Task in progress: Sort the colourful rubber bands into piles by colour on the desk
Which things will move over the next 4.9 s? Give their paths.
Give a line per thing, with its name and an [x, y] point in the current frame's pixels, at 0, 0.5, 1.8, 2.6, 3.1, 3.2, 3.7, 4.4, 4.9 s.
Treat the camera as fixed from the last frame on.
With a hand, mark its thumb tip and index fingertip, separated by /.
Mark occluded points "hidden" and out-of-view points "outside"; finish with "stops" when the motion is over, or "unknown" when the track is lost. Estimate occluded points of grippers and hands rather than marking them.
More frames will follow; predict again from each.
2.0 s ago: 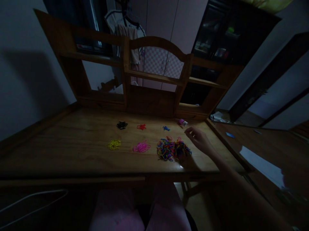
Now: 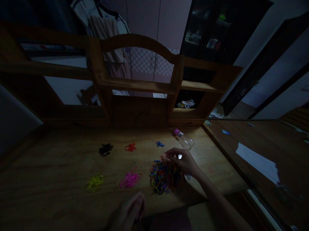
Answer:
red rubber band: [164, 156] [159, 171] [127, 152] hidden hidden hidden hidden hidden hidden
red rubber band: hidden hidden hidden hidden [171, 170] [170, 170] [162, 172] [168, 170] [168, 170]
left hand: [141, 199]/[143, 209] [144, 195]/[144, 203] [128, 154]/[129, 152] [171, 181]/[173, 180] [172, 175]/[172, 175] [171, 172]/[170, 171] [162, 170]/[163, 168] [169, 171]/[166, 167] [168, 172]/[165, 168]
right hand: [168, 157]/[166, 156] [159, 176]/[160, 171] [186, 172]/[183, 168] [201, 172]/[197, 172] [201, 174]/[197, 172] [201, 173]/[197, 172] [193, 174]/[189, 173] [171, 177]/[170, 173] [172, 177]/[170, 174]

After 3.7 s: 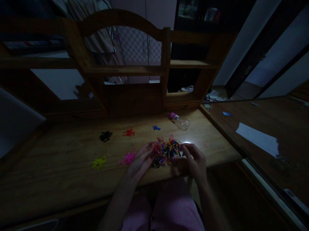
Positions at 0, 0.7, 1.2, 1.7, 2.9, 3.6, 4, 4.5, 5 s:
pink rubber band: hidden [162, 147] [163, 147] [162, 147] [184, 148] [185, 148] [186, 149] [187, 149] [184, 148]
red rubber band: hidden hidden hidden hidden hidden hidden hidden [164, 144] [136, 137]
left hand: [156, 146]/[156, 145] [161, 146]/[159, 144] [160, 146]/[158, 144] [160, 145]/[157, 142] [169, 160]/[172, 160] [166, 152]/[169, 154] [168, 159]/[170, 159] [162, 145]/[164, 147] [137, 138]/[136, 136]
right hand: [184, 147]/[181, 147] [163, 150]/[162, 148] [163, 150]/[163, 148] [163, 150]/[163, 149] [186, 151]/[186, 149] [188, 151]/[187, 149] [188, 152]/[187, 149] [189, 152]/[188, 150] [187, 151]/[186, 149]

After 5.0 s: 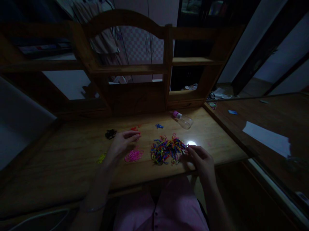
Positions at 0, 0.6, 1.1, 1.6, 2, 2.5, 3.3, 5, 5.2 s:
blue rubber band: hidden hidden hidden hidden hidden [158, 138] [160, 137] [159, 125] [161, 125]
left hand: [140, 136]/[139, 134] [144, 135]/[146, 132] [154, 137]/[155, 139] [155, 141]/[158, 142] [156, 140]/[157, 140] [156, 140]/[163, 138] [159, 142]/[163, 138] [161, 123]/[161, 122] [162, 132]/[164, 130]

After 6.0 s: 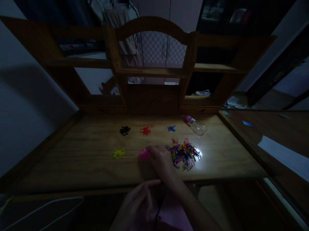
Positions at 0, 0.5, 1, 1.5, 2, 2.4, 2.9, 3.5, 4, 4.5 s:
yellow rubber band: hidden [148, 176] [112, 154] [117, 153] hidden hidden hidden hidden hidden hidden
left hand: [149, 186]/[158, 184] [153, 177]/[151, 159] [118, 155]/[116, 146] [115, 156]/[117, 147] [113, 155]/[113, 151] stops
right hand: [149, 154]/[143, 150] [192, 154]/[188, 148] [204, 162]/[202, 158] [205, 157]/[203, 152] [197, 152]/[197, 153] [199, 151]/[198, 151] [196, 151]/[198, 151] [200, 150]/[204, 151] [201, 149]/[202, 151] [202, 159]/[200, 159]

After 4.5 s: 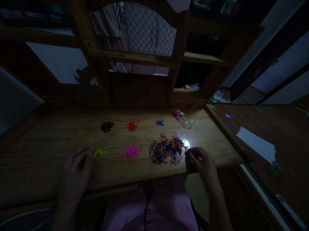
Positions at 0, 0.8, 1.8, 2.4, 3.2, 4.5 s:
blue rubber band: [186, 150] [188, 150] [161, 123] hidden hidden hidden
left hand: [91, 155]/[93, 151] [92, 155]/[94, 151] [86, 156]/[89, 151] stops
right hand: [190, 153]/[188, 153] [189, 154]/[191, 150] [174, 125]/[172, 123] [171, 155]/[168, 151] [169, 155]/[166, 153] [174, 153]/[168, 148]

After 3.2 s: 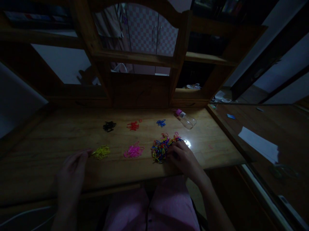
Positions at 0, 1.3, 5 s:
blue rubber band: [167, 150] [169, 149] [164, 123]
right hand: [171, 155]/[168, 153] [175, 153]/[170, 148] [168, 123]/[164, 118]

